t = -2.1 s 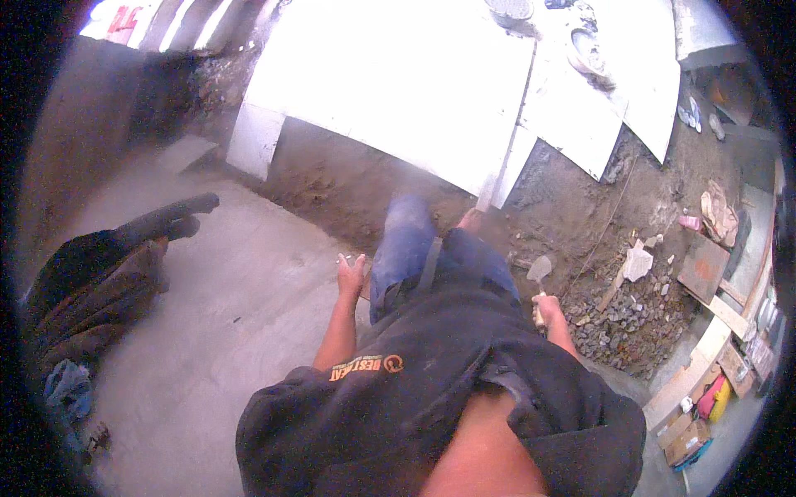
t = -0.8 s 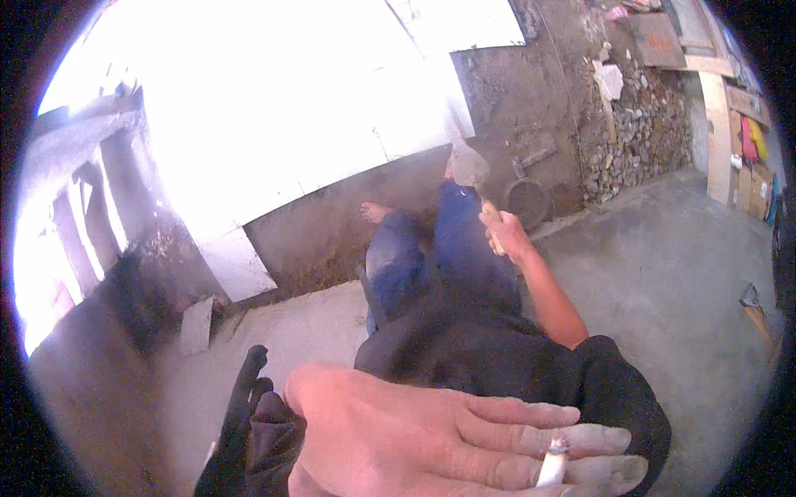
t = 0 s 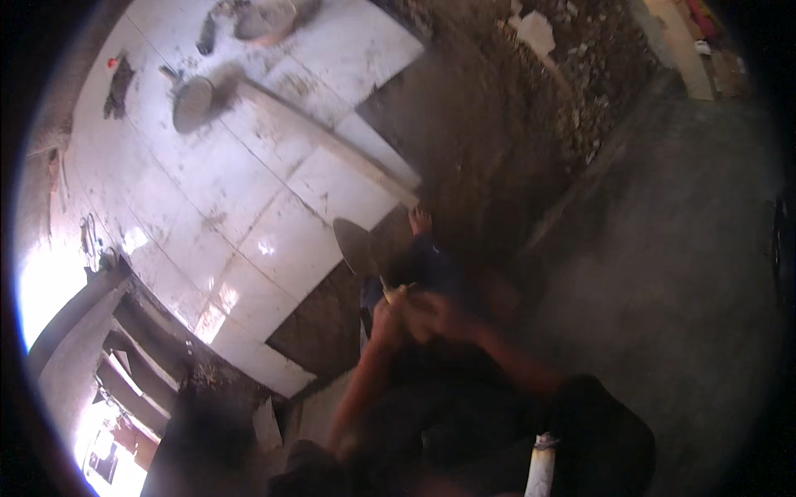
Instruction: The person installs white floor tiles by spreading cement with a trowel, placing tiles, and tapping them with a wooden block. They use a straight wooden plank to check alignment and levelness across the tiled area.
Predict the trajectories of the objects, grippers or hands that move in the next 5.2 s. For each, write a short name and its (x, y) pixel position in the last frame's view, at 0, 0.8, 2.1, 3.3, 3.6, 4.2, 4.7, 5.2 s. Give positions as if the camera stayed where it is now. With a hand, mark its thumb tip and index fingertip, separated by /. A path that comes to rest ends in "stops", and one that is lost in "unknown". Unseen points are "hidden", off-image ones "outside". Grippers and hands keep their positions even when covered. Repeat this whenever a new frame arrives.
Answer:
trowel with yellow wooden handle: (377, 273) (359, 286) (363, 390) (310, 421) (289, 446) (303, 286) (347, 242) (328, 216)
hammer with wooden handle: hidden (509, 169) (488, 298) (346, 367) (366, 397) (389, 286) hidden hidden
left hand: (398, 292)/(409, 296) (371, 295)/(373, 297) (385, 400)/(383, 399) (316, 449)/(317, 436) (292, 463)/(295, 454) (308, 305)/(305, 300) (342, 261)/(341, 250) (251, 240)/(236, 238)
right hand: (418, 311)/(418, 297) (499, 174)/(507, 176) (496, 288)/(499, 296) (373, 378)/(381, 365) (380, 411)/(387, 401) (391, 297)/(401, 293) (352, 269)/(357, 260) (334, 240)/(339, 231)

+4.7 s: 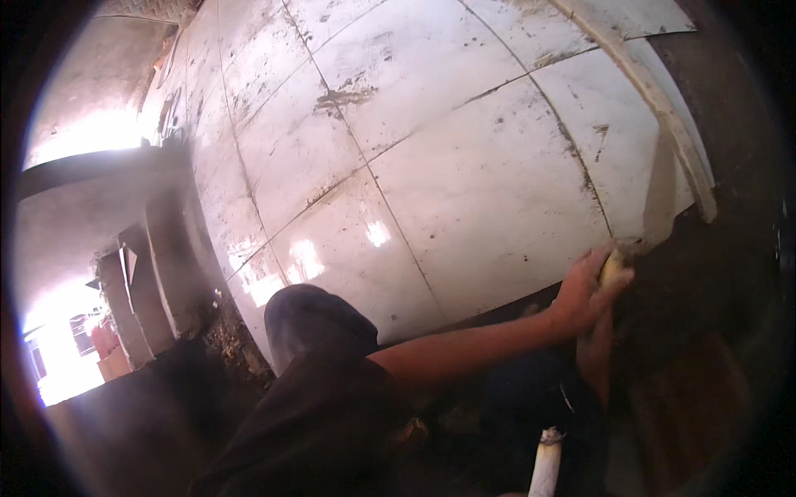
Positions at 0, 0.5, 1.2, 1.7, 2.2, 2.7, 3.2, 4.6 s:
trowel with yellow wooden handle: (649, 234) (617, 160) (569, 119) (627, 252) (629, 272) (599, 200) (589, 173) (639, 366)
left hand: (622, 276)/(615, 250) (388, 168)/(358, 152) (391, 170)/(360, 153) (387, 167)/(355, 150) (519, 104)/(515, 70) (525, 94)/(512, 61) (528, 98)/(528, 71) (521, 70)/(468, 38)
right hand: (604, 304)/(610, 289) (614, 218)/(620, 205) (570, 157)/(580, 146) (613, 306)/(628, 288) (613, 338)/(627, 315) (596, 260)/(605, 241) (590, 227)/(594, 220) (565, 372)/(587, 363)

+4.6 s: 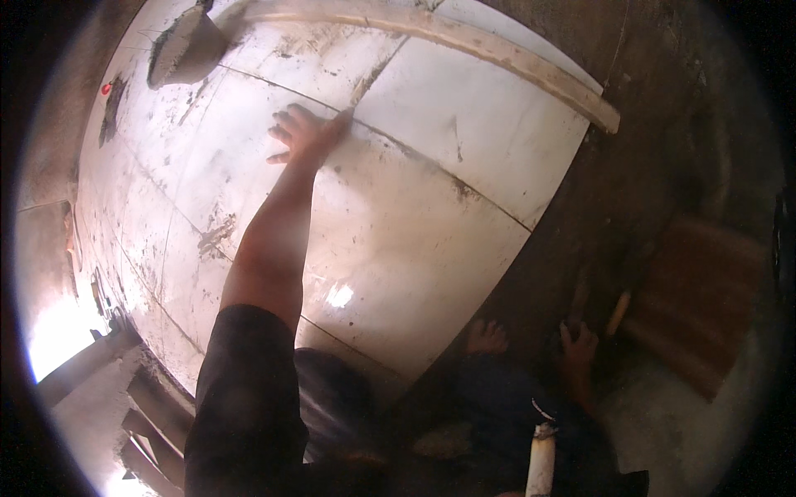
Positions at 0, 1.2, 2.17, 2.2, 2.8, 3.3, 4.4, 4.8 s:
hammer with wooden handle: (577, 311) (521, 45) (438, 70) (436, 71) (441, 129) (473, 157) (555, 217) (569, 177)
right hand: (555, 343)/(571, 324) outside/(547, 16) (429, 72)/(455, 53) (427, 77)/(453, 56) (438, 166)/(451, 109) (479, 201)/(487, 149) (587, 237)/(596, 213) (610, 183)/(610, 172)

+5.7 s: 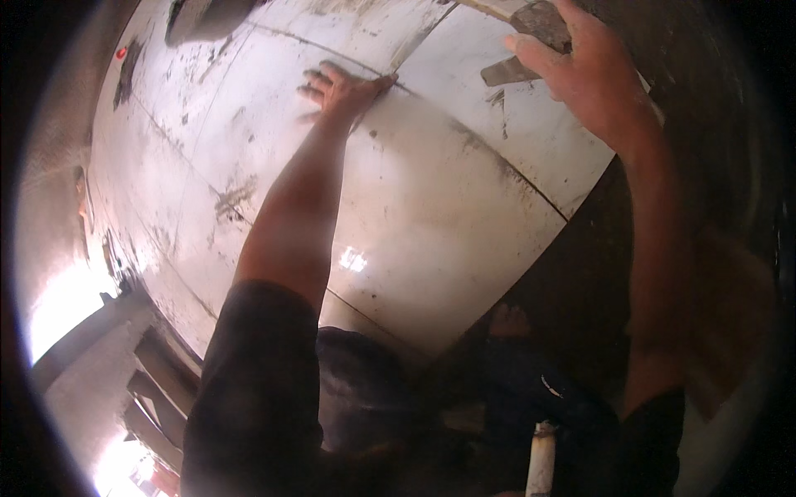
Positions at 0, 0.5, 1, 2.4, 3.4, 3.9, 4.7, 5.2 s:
trowel with yellow wooden handle: hidden (590, 376) hidden (662, 286) (303, 296) (319, 299) (374, 329) (469, 389)
hammer with wooden handle: (525, 52) (487, 148) (379, 322) (586, 312) stops
left hand: (394, 78)/(321, 65) (322, 265)/(283, 240) (333, 275)/(295, 248) (325, 273)/(274, 251) (283, 276)/(252, 259) (302, 262)/(288, 236) (364, 286)/(347, 263) (470, 365)/(457, 337)
right hand: (530, 42)/(552, 31) (491, 159)/(500, 112) (413, 336)/(393, 315) (656, 284)/(670, 274) (350, 288)/(359, 268) (361, 290)/(364, 271) (412, 323)/(406, 302) (494, 395)/(493, 380)

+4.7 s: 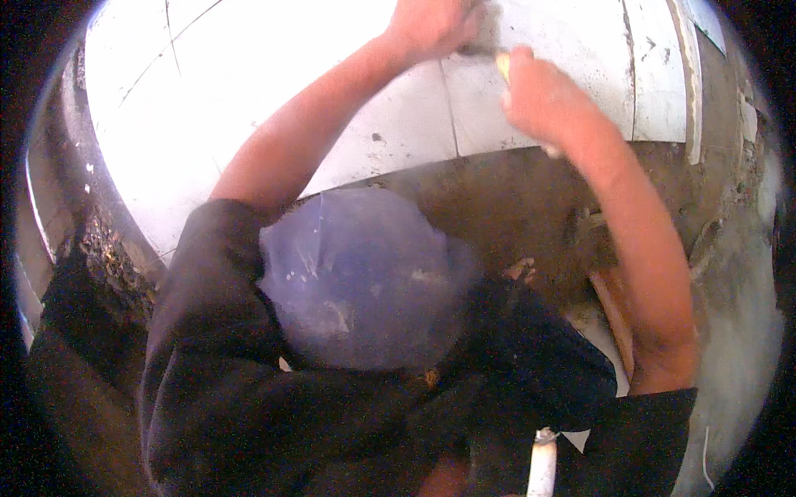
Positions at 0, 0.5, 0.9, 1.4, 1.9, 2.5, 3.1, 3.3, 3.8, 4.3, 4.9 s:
trowel with yellow wooden handle: (488, 52) (516, 211) (532, 136) (484, 38) (465, 16) stops
hammer with wooden handle: (588, 221) (588, 221) (588, 221) (588, 221) (588, 221) (602, 217) (405, 159) (367, 146) (309, 85) (284, 53) (321, 32)
left hand: (479, 17)/outside (510, 188)/(512, 148) (528, 104)/(543, 57) outside (472, 10)/outside (541, 128)/(574, 74) (424, 162)/(428, 126) (359, 93)/(387, 68) (168, 153)/(190, 89) (206, 84)/(222, 57) (231, 63)/(258, 38)
right hand: (512, 87)/(518, 64) (517, 240)/(526, 221) (530, 165)/(542, 148) (500, 62)/(508, 53) (622, 170)/(631, 161) (592, 208)/(604, 216) (407, 191)/(412, 152) (348, 215)/(365, 128) (252, 168)/(283, 132) (222, 103)/(244, 85) (254, 78)/(273, 65)

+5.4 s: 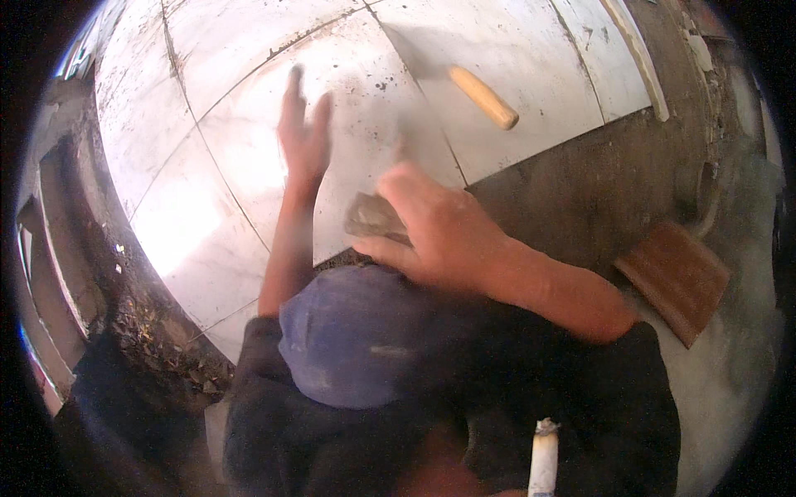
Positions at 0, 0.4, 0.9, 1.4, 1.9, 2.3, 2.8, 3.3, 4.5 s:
trowel with yellow wooden handle: (445, 72) (448, 84) (479, 178) (458, 158) (468, 152) (461, 159) (472, 180) (469, 181) (471, 187)
hammer with wooden handle: (388, 193) (503, 250) (600, 322) (374, 193) (406, 154) (390, 171) (648, 151) (585, 207) (583, 194)
left hand: (327, 94)/(299, 69) (479, 119)/(492, 95) (512, 218)/(519, 210) (519, 231)/(527, 220) (511, 232)/(518, 222) (505, 231)/(511, 221) (511, 225)/(525, 215) (504, 226)/(523, 216) (511, 229)/(523, 220)
right hand: (365, 244)/(391, 197) (490, 333)/(497, 288) (603, 428)/(621, 377) (367, 246)/(398, 209) (377, 194)/(417, 171) (369, 215)/(407, 180) (679, 202)/(667, 178) (597, 244)/(588, 238) (599, 231)/(591, 223)

